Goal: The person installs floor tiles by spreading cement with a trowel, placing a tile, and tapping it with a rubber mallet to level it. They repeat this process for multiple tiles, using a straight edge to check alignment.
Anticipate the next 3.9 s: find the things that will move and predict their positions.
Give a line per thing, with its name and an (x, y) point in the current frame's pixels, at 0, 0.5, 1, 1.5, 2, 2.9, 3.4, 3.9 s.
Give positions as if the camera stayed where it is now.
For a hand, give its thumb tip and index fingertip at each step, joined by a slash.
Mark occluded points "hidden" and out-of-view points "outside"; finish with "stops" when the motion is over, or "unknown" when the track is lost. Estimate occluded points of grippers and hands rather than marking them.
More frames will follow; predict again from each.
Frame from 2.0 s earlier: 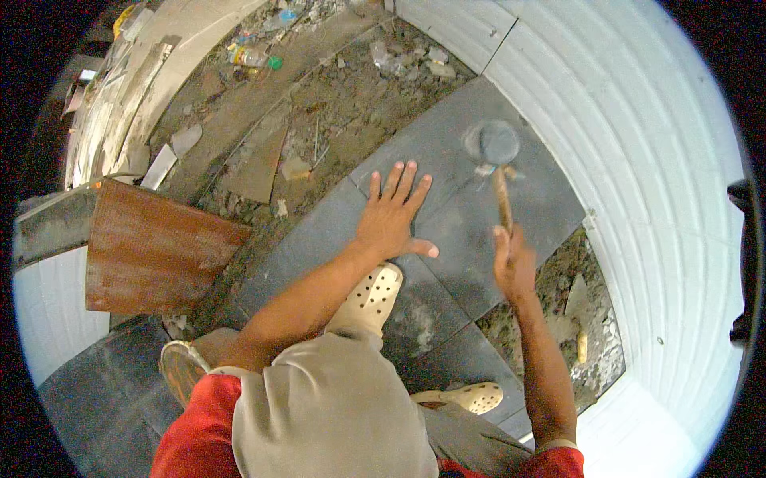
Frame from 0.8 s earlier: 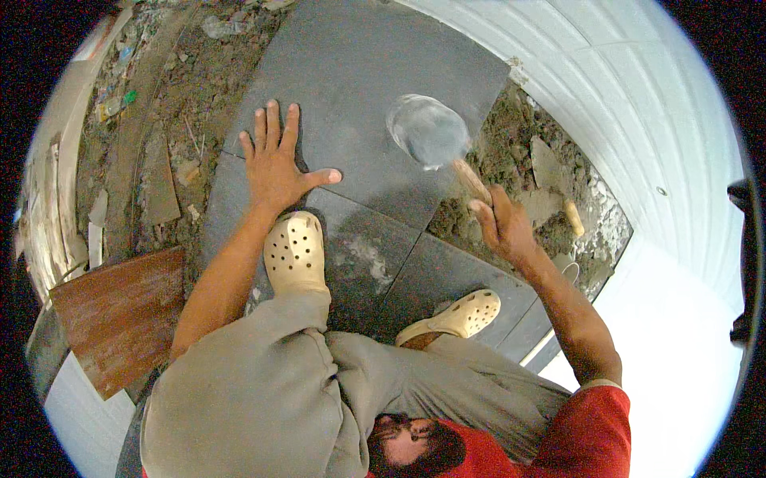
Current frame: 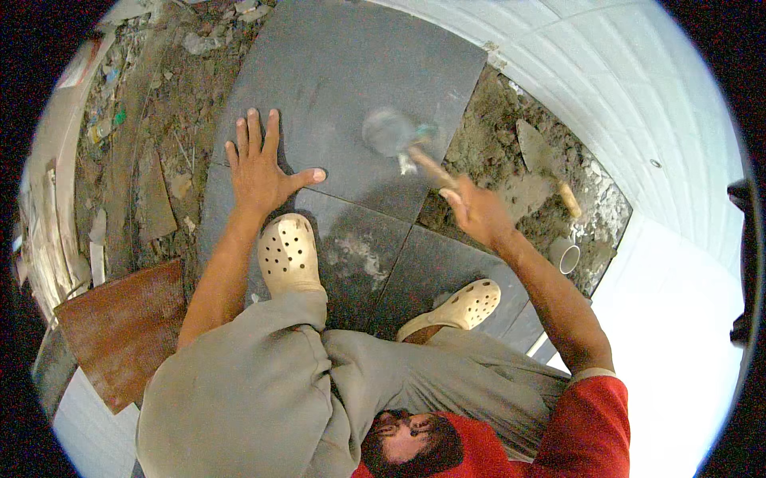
rubber mallet with wooden handle: (413, 152) (434, 155) (447, 123) (407, 118) (412, 116) (392, 131) (486, 77) (407, 93)
left hand: (320, 175)/(271, 111) (318, 175)/(268, 112) (350, 185)/(322, 106) (349, 186)/(321, 106) (352, 186)/(325, 105) (322, 183)/(264, 132) (334, 192)/(296, 117) (333, 190)/(293, 118)
right hand: (446, 188)/(457, 184) (447, 193)/(460, 186) (443, 166)/(457, 163) (425, 165)/(443, 163) (433, 162)/(447, 162) (415, 176)/(424, 175) (429, 132)/(404, 143) (389, 140)/(371, 164)

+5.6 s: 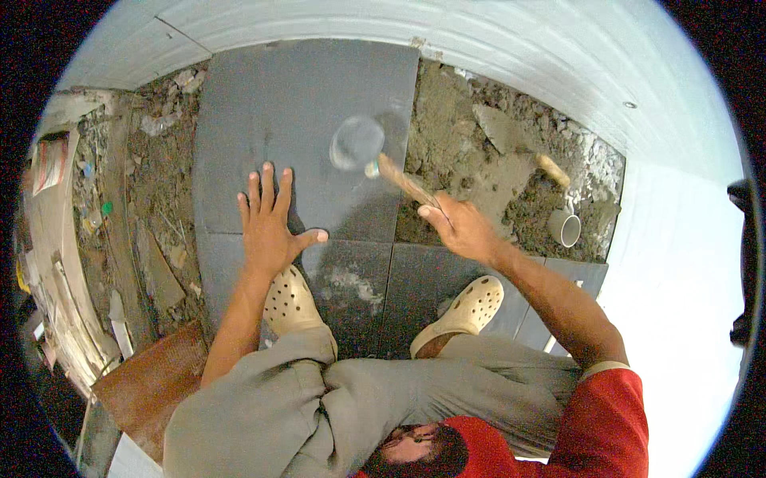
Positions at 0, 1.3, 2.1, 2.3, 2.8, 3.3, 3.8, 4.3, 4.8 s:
rubber mallet with wooden handle: (384, 165) (453, 131) (367, 95) (338, 74) (351, 116) (389, 174) (394, 150) (416, 182) (398, 160)
left hand: (323, 233)/(287, 169) (323, 216)/(275, 150) unknown
right hand: (426, 208)/(436, 206) (451, 149)/(432, 159) (368, 151)/(378, 160) (354, 150)/(368, 157) (384, 157)/(399, 153) (423, 199)/(439, 190) (432, 201)/(448, 193) stops

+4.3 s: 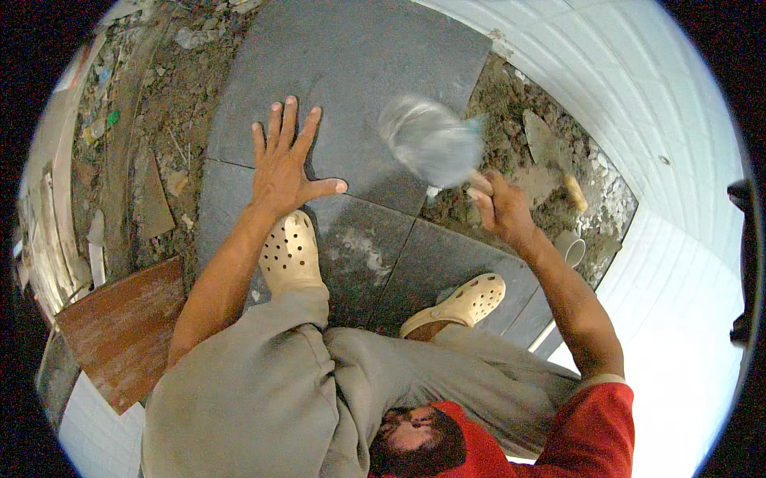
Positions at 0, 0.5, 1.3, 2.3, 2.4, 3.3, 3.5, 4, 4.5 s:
rubber mallet with wooden handle: (455, 164) (440, 138) (398, 51) (487, 63) (458, 84) (427, 90) (414, 68) (369, 51) (361, 75)
left hand: (343, 188)/(316, 108) (342, 188)/(314, 109) (360, 172)/(332, 87) (350, 172)/(325, 87) (350, 172)/(323, 88) (358, 170)/(327, 90) (328, 170)/(283, 113) (308, 171)/(248, 139) (308, 171)/(246, 141)
right hand: (470, 188)/(486, 184) (465, 186)/(481, 180) (419, 109)/(435, 109) (476, 130)/(480, 135) (468, 133)/(475, 139) (442, 146)/(453, 147) (436, 137)/(447, 140) (388, 135)/(402, 138) (375, 139)/(391, 144)

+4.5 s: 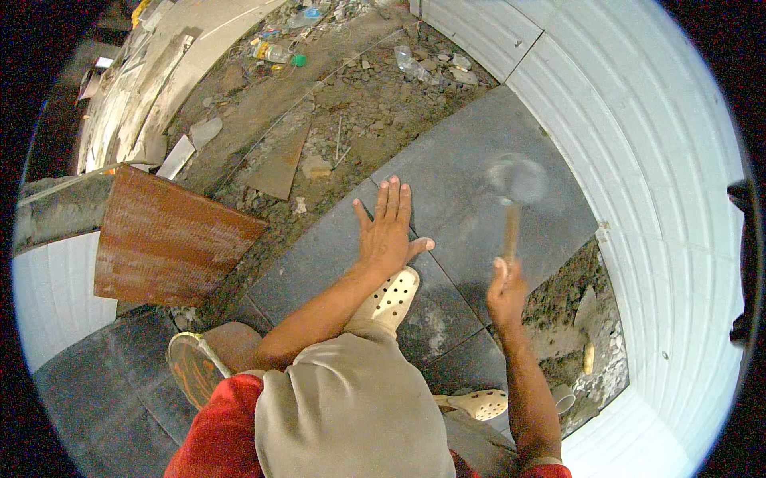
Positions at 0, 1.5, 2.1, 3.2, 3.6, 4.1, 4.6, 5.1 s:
rubber mallet with wooden handle: (515, 206) (546, 260) (534, 286) (564, 234) (561, 229) (575, 236) (627, 224) (556, 210)
left hand: (430, 245)/(402, 187) (449, 275)/(467, 209) unknown
right hand: (498, 258)/(502, 266) (545, 313)/(555, 313) (532, 320)/(538, 322) (519, 263)/(500, 267) (507, 270)/(491, 274) (517, 260)/(499, 265) (562, 261)/(546, 260) (514, 253)/(511, 254)

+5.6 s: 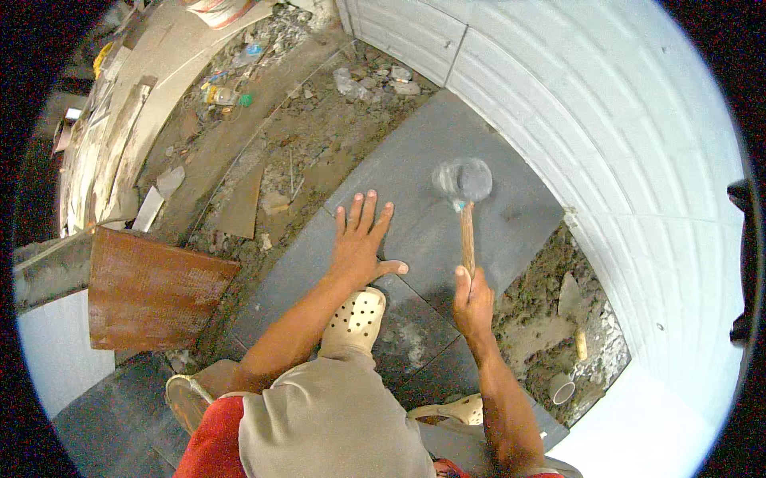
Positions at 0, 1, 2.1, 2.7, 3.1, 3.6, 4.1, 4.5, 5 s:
rubber mallet with wooden handle: (466, 207) (481, 248) (487, 270) (554, 276) (559, 277) (547, 282) (544, 278) (554, 259) (497, 202)
left hand: (405, 270)/(389, 203) (414, 289)/(421, 221) (411, 288)/(416, 217) (410, 287)/(423, 212) (410, 288)/(423, 212) (410, 283)/(424, 213) (411, 285)/(426, 213) (416, 289)/(432, 217) (417, 289)/(432, 217)
right hand: (458, 270)/(463, 275) (507, 304)/(520, 302) (500, 325)/(509, 324) (536, 294)/(518, 291) (535, 299)/(515, 299) (531, 303)/(512, 302) (521, 302)/(508, 298) (519, 294)/(512, 298) (487, 266)/(495, 267)

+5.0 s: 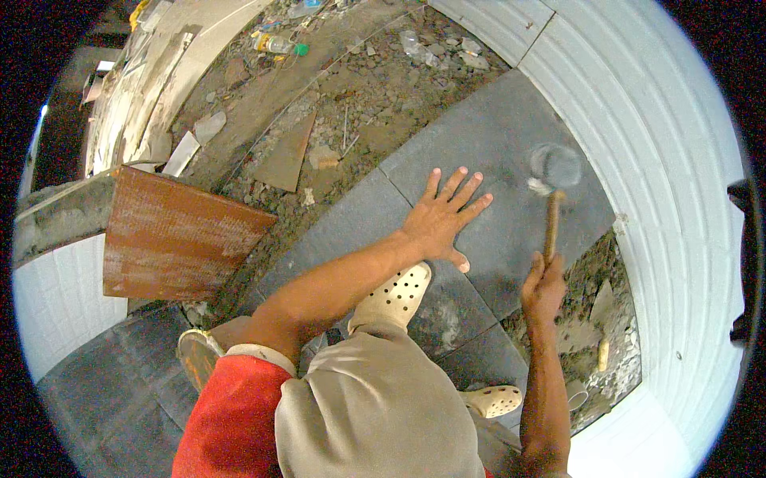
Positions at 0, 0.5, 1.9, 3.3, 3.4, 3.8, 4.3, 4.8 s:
rubber mallet with wooden handle: (555, 194) (541, 201) (541, 217) (553, 256) (564, 259) (549, 264) (561, 249) (558, 249)
left hand: (462, 269)/(489, 197) (461, 267)/(488, 194) (451, 251)/(469, 179) (454, 260)/(479, 200) (464, 273)/(488, 215) (464, 270)/(487, 213) (467, 270)/(499, 207) (467, 272)/(497, 206)
right hand: (535, 257)/(542, 259) (531, 263)/(540, 265) (549, 284)/(561, 284) (547, 312)/(554, 312) (553, 312)/(558, 312) (547, 315)/(554, 316) (551, 301)/(557, 306) (549, 298)/(554, 302)

